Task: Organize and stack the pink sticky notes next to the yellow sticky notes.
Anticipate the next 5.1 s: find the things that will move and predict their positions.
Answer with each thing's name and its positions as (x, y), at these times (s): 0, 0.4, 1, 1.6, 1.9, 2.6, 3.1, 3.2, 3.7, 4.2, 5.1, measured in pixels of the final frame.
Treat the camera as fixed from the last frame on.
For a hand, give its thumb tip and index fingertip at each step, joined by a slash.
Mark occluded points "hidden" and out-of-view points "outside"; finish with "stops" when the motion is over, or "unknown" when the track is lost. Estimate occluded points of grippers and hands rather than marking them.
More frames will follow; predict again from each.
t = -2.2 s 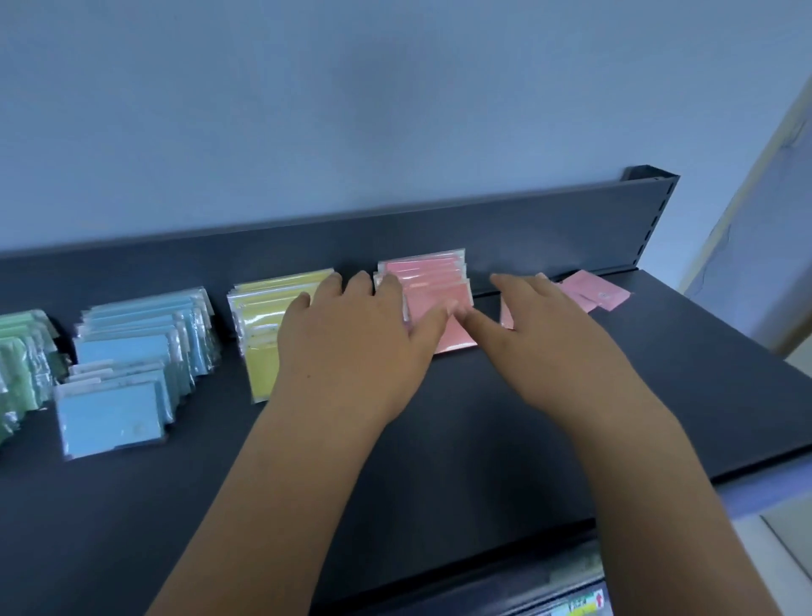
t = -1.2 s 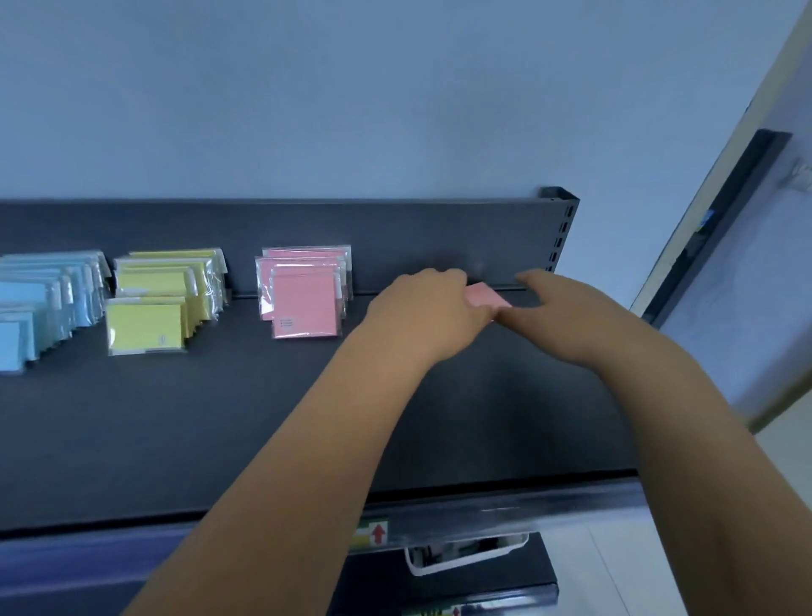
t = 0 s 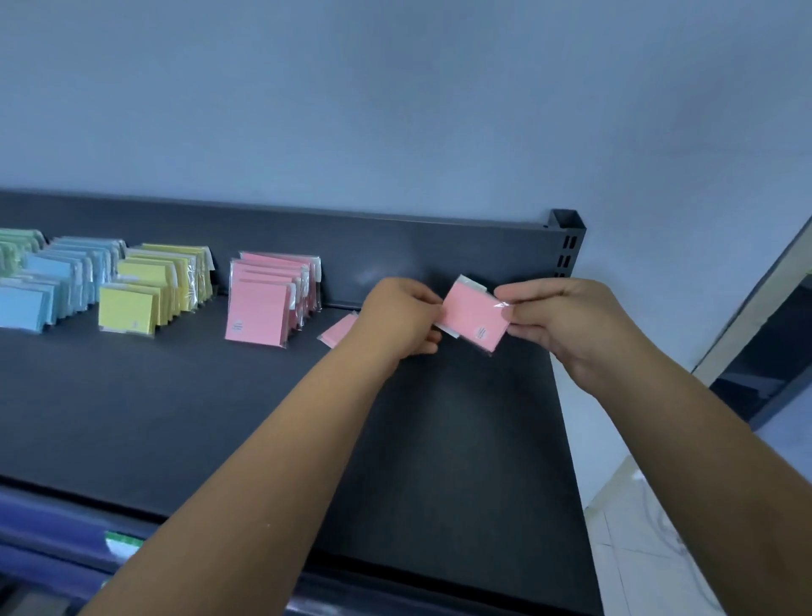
pink sticky note pack: (475, 315) (437, 317) (326, 318) (255, 318) (252, 313) (244, 332) stops
pink sticky note pack: (339, 331) (339, 331) (339, 331) (339, 331) (339, 331) (339, 331) (339, 331) (339, 331) (339, 331) (397, 332) (407, 340)
left hand: (438, 311)/(444, 312) (386, 317)/(386, 317) (257, 313)/(271, 301) (197, 322)/(212, 337) (182, 302)/(192, 319) (57, 273)/(104, 267) (126, 316)/(164, 291) (147, 327)/(188, 303) (246, 354)/(266, 331) (377, 309)/(356, 321) (398, 297)/(385, 320)
right hand: (508, 321)/(500, 300) (465, 305)/(468, 300) (325, 322)/(305, 315) (201, 286)/(243, 282) (226, 291)/(220, 287) (104, 281)/(172, 258) (171, 307)/(237, 265) (205, 320)/(275, 276) (319, 348)/(377, 304) (386, 346)/(383, 351) (427, 321)/(412, 338)

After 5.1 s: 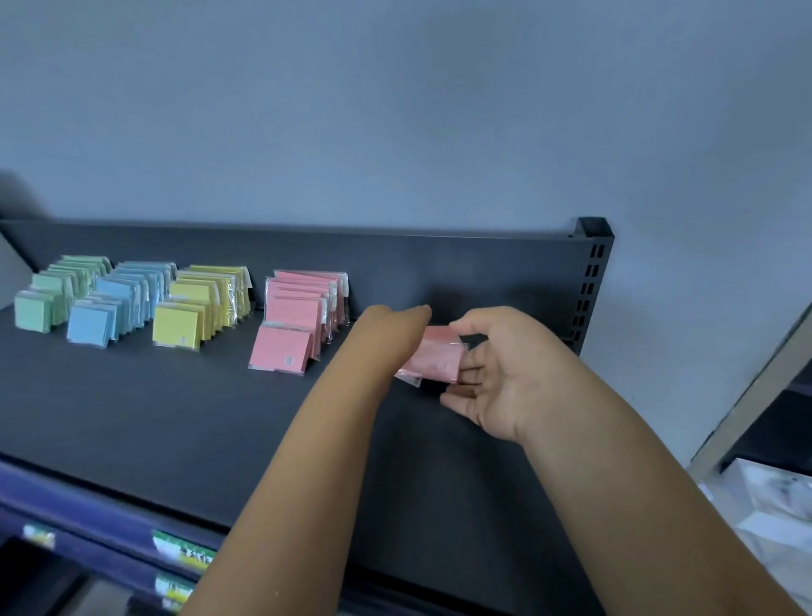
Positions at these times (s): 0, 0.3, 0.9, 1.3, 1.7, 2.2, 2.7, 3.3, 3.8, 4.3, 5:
pink sticky note pack: (431, 354) (440, 322) (355, 313) (347, 314) (290, 335) (259, 335) (273, 332) (280, 339) stops
pink sticky note pack: (444, 350) (444, 350) (444, 350) (444, 350) (444, 350) (444, 350) (444, 350) (444, 350) (444, 350) (453, 352) (487, 343)
left hand: (421, 313)/(409, 335) (413, 288)/(415, 304) (320, 305)/(307, 325) (282, 294)/(299, 304) (249, 324)/(237, 331) (217, 341)/(227, 346) (188, 322)/(234, 323) (236, 347)/(259, 335) (322, 357)/(335, 350) (462, 314)/(445, 338) (475, 304)/(459, 334)
right hand: (448, 336)/(435, 353) (461, 321)/(454, 324) (344, 327)/(360, 327) (358, 330)/(362, 313) (291, 345)/(299, 367) (238, 348)/(233, 357) (248, 331)/(288, 339) (281, 335)/(343, 328) (388, 357)/(427, 362) (460, 358)/(454, 369) (506, 342)/(487, 355)

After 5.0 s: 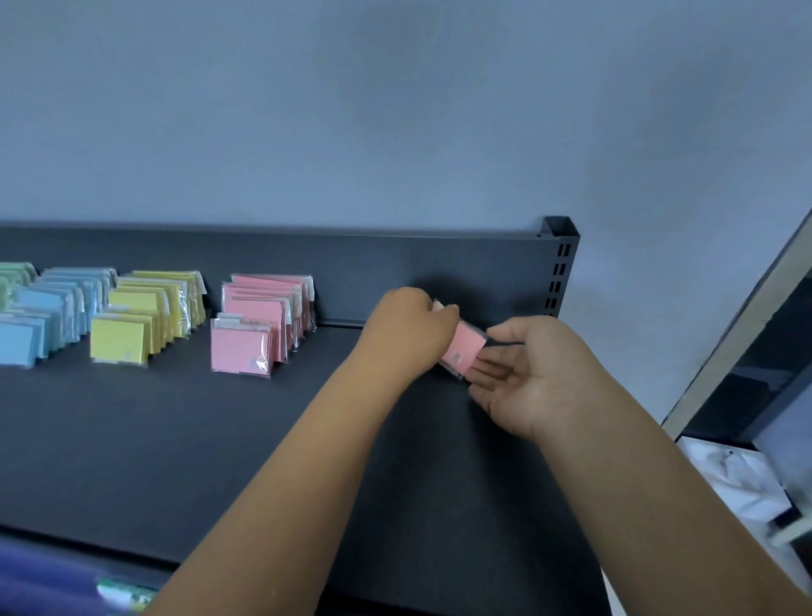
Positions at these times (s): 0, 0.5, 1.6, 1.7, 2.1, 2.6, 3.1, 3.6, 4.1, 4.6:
pink sticky note pack: (459, 344) (436, 324) (243, 347) (245, 355) (243, 359) (252, 358) stops
left hand: (447, 305)/(432, 336) (413, 321)/(434, 306) (175, 340)/(181, 345) (173, 349)/(171, 352) (136, 342)/(165, 326) (9, 336)/(81, 292) outside outside outside outside
right hand: (480, 343)/(460, 356) (451, 335)/(449, 332) (199, 341)/(232, 352) (196, 341)/(226, 353) (185, 336)/(218, 358) (18, 326)/(103, 289) outside/(42, 295) outside outside outside

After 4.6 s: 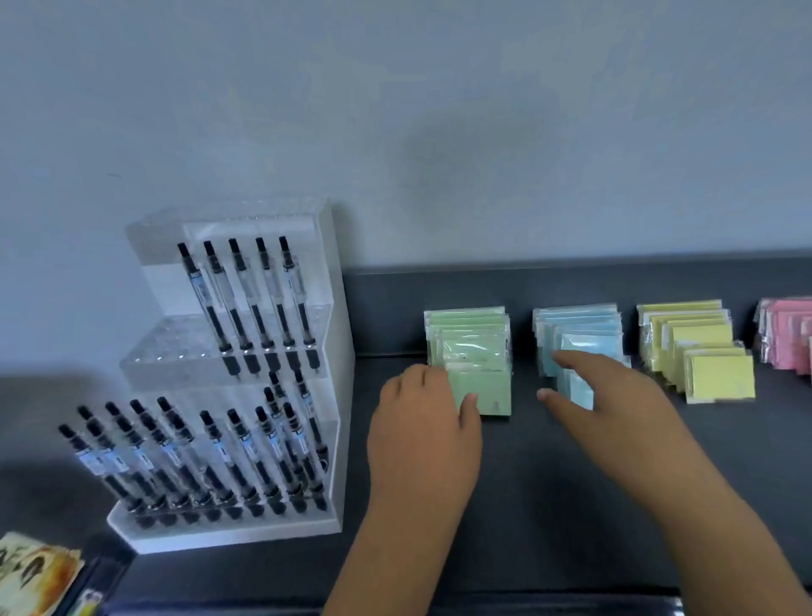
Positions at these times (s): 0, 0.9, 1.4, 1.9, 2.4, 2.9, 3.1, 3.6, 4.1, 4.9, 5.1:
green sticky note pack: (480, 391) (473, 375) (469, 363) (471, 364) (469, 365) (475, 370) (472, 370) (474, 370) (483, 373) stops
left hand: (472, 387)/(450, 376) (432, 386)/(439, 381) (431, 376)/(437, 373) (449, 360)/(441, 373) (451, 357)/(435, 371) (460, 353)/(445, 370) (460, 355)/(444, 367) (463, 359)/(439, 355) (478, 332)/(431, 312) (547, 367)/(490, 350) (609, 382)/(545, 365)
right hand: (540, 391)/(548, 349) (497, 388)/(522, 394) (493, 375)/(510, 382) (487, 357)/(511, 374) (487, 360)/(511, 374) (492, 359)/(514, 369) (492, 360)/(515, 370) (490, 365)/(519, 367) (489, 337)/(528, 285) (575, 377)/(612, 328) (616, 385)/(632, 335)

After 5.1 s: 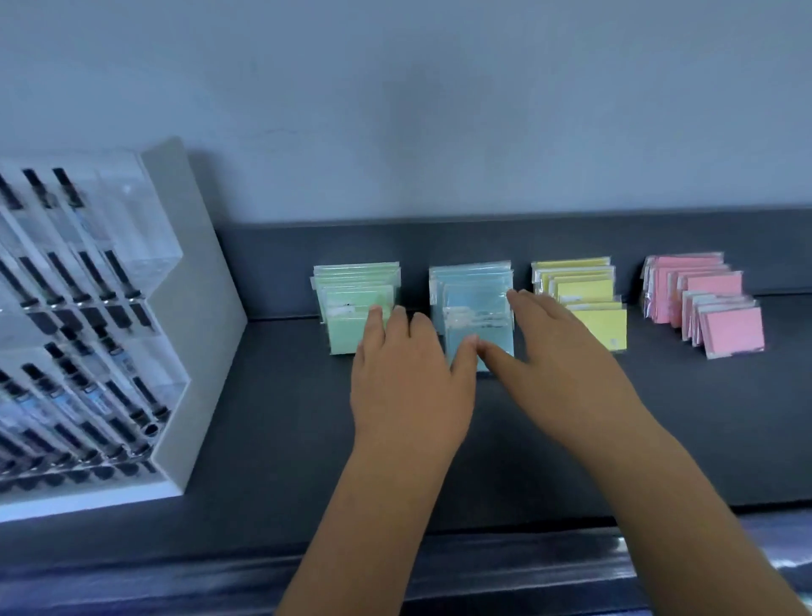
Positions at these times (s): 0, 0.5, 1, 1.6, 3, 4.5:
blue sticky note pack: (480, 347) (480, 347) (492, 345) (481, 330) stops
left hand: (470, 333)/(423, 319) (533, 319)/(494, 325) (465, 359)/(471, 341) (445, 321)/(444, 312) (458, 315)/(455, 329) (692, 342)/(629, 341)
right hand: (478, 335)/(505, 287) (550, 323)/(566, 278) (530, 343)/(540, 335) (507, 319)/(519, 309) (506, 310)/(519, 316) (691, 338)/(689, 300)

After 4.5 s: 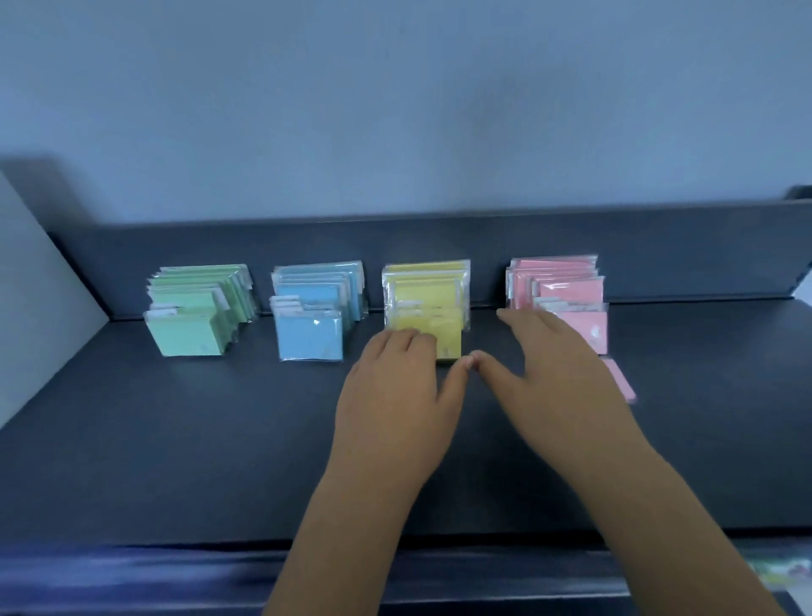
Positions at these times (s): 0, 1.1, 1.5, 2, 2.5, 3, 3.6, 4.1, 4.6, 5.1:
pink sticky note pack: (617, 380) (617, 380) (617, 380) (617, 380) (617, 380) (612, 363) (617, 361) (608, 379) (590, 351) (577, 333)
left hand: (467, 357)/(433, 353) (453, 352)/(426, 341) (453, 351)/(425, 331) (474, 356)/(449, 340) (584, 406)/(560, 379) (583, 373)/(583, 350) (573, 340)/(576, 336) (586, 382)/(574, 375) (550, 350)/(561, 329) (545, 337)/(548, 314)
right hand: (476, 351)/(497, 310) (462, 353)/(475, 368) (457, 339)/(477, 362) (500, 332)/(499, 343) (648, 389)/(653, 376) (643, 391)/(644, 391) (629, 343)/(638, 356) (627, 368)/(631, 360) (613, 346)/(616, 327) (605, 332)/(602, 306)

